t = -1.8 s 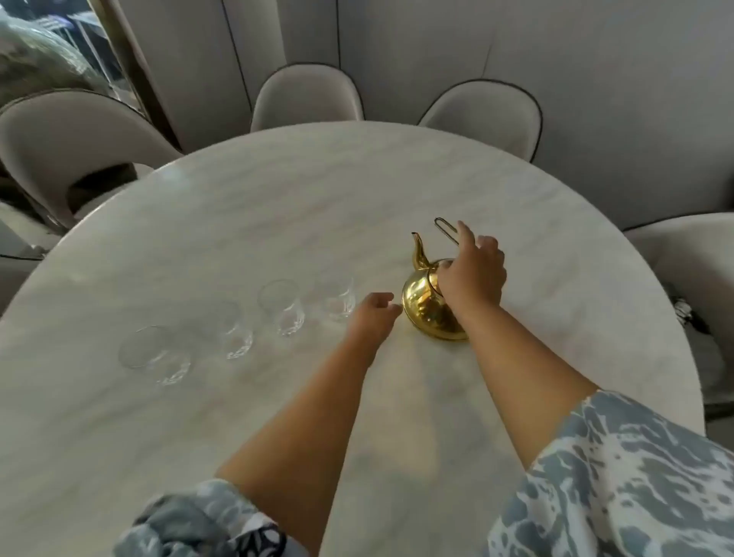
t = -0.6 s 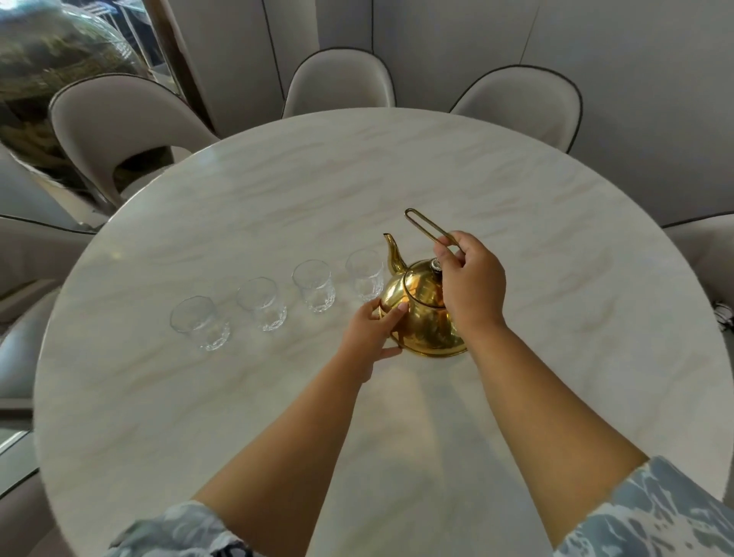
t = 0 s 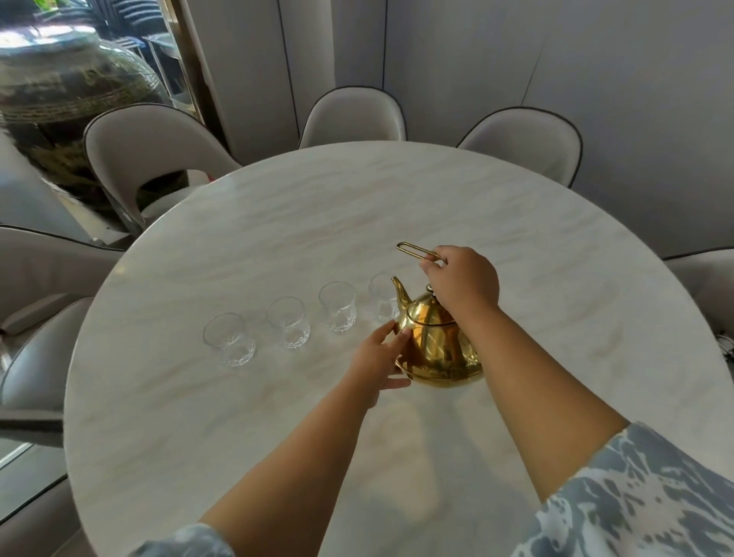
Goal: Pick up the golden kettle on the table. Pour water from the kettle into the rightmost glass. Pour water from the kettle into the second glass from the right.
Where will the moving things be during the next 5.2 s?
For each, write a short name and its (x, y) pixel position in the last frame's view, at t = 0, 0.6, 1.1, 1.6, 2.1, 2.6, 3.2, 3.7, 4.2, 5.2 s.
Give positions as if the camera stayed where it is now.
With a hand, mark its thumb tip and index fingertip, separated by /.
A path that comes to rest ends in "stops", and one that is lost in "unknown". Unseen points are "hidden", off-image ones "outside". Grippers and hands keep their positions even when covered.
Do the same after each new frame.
golden kettle: (437, 340) (438, 334) (442, 335) (441, 334) (442, 333) (445, 331) (444, 332) (438, 345) (410, 345) (386, 339)
left hand: (409, 329)/(397, 324) (412, 325)/(402, 326) (417, 326)/(407, 330) (417, 323)/(408, 331) (415, 321)/(410, 329) (417, 321)/(413, 329) (417, 321)/(412, 331) (413, 333)/(401, 333) (385, 333)/(372, 329) (357, 329)/(355, 340)
right hand: (426, 254)/(431, 254) (421, 244)/(416, 232) (425, 246)/(417, 237) (421, 242)/(414, 235) (420, 239)/(413, 235) (420, 237)/(413, 234) (420, 239)/(413, 242) (426, 257)/(423, 245) (399, 255)/(396, 240) (349, 247)/(346, 244)

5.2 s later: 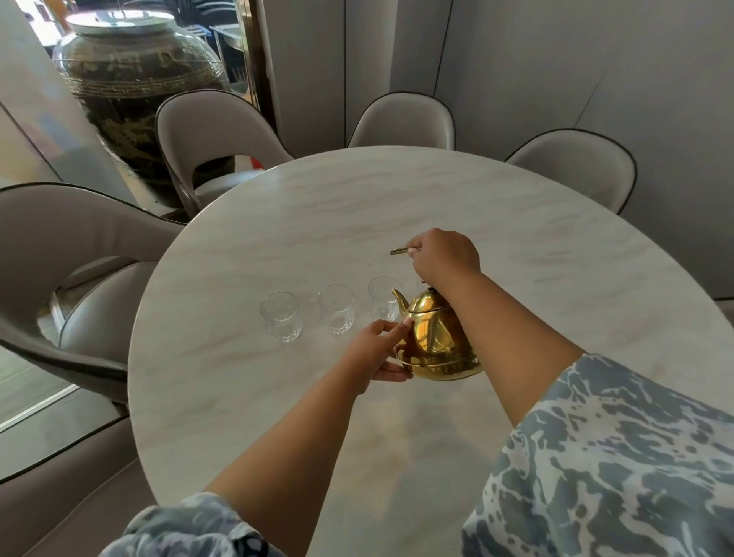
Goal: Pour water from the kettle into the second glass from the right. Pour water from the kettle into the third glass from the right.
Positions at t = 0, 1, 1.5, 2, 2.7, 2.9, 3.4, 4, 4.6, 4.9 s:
golden kettle: (438, 334) (441, 334) (442, 332) (444, 333) (432, 347) (419, 345) (392, 340) stops
left hand: (412, 321)/(405, 332) (414, 321)/(408, 331) (414, 319)/(409, 330) (415, 319)/(410, 330) (406, 331)/(394, 327) (393, 331)/(381, 329) (364, 328)/(356, 338) stops
right hand: (416, 243)/(411, 240) (423, 245)/(415, 245) (425, 245)/(416, 245) (425, 244)/(418, 246) (433, 261)/(430, 245) (415, 257)/(412, 243) (362, 245)/(357, 242) (360, 248)/(353, 251) stops

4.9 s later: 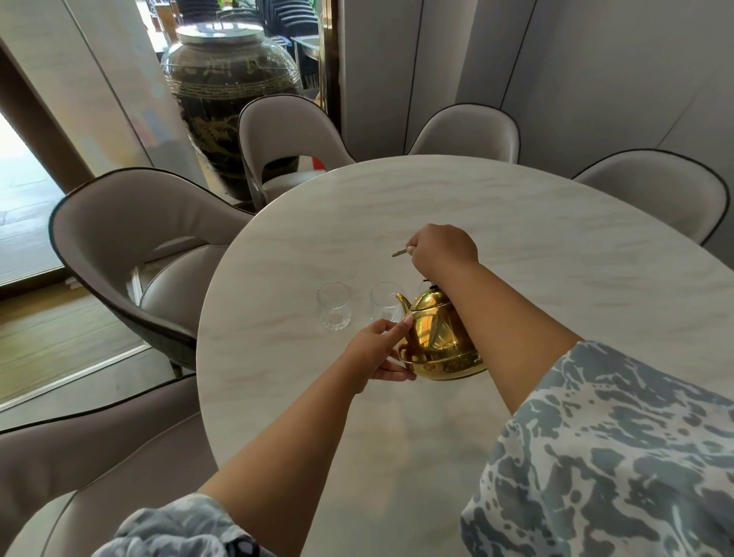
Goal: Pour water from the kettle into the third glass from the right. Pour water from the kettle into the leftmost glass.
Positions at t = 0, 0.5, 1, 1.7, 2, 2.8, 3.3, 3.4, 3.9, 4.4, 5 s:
golden kettle: (442, 334) (441, 333) (442, 333) (437, 344) (418, 341) (385, 328) stops
left hand: (412, 318)/(406, 332) (412, 318)/(407, 333) (412, 317)/(407, 332) (410, 329)/(400, 329) (393, 326)/(382, 327) (353, 317)/(351, 331) stops
right hand: (422, 245)/(415, 247) (422, 245)/(417, 247) (420, 245)/(416, 247) (429, 254)/(425, 246) (408, 251)/(405, 240) (357, 239)/(354, 243) stops

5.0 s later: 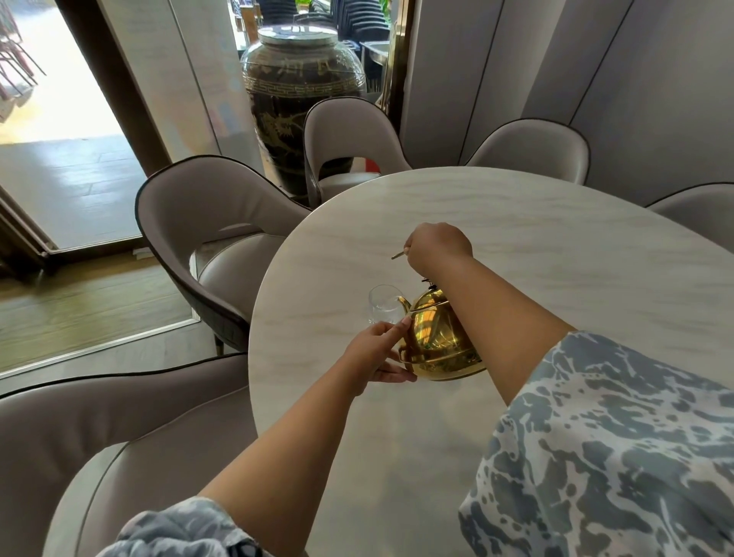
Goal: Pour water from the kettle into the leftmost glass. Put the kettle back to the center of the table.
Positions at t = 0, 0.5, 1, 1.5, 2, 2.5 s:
golden kettle: (442, 334) (440, 339) (448, 364) (554, 401) (635, 400) (640, 379)
left hand: (409, 318)/(407, 334) (409, 322)/(404, 336) (423, 347)/(409, 335) (516, 374)/(501, 364) (604, 382)/(577, 368) (620, 379)/(593, 356)
right hand: (420, 245)/(417, 245) (423, 249)/(417, 251) (459, 290)/(465, 288) (600, 333)/(600, 335) (693, 345)/(694, 347) (695, 341)/(692, 345)

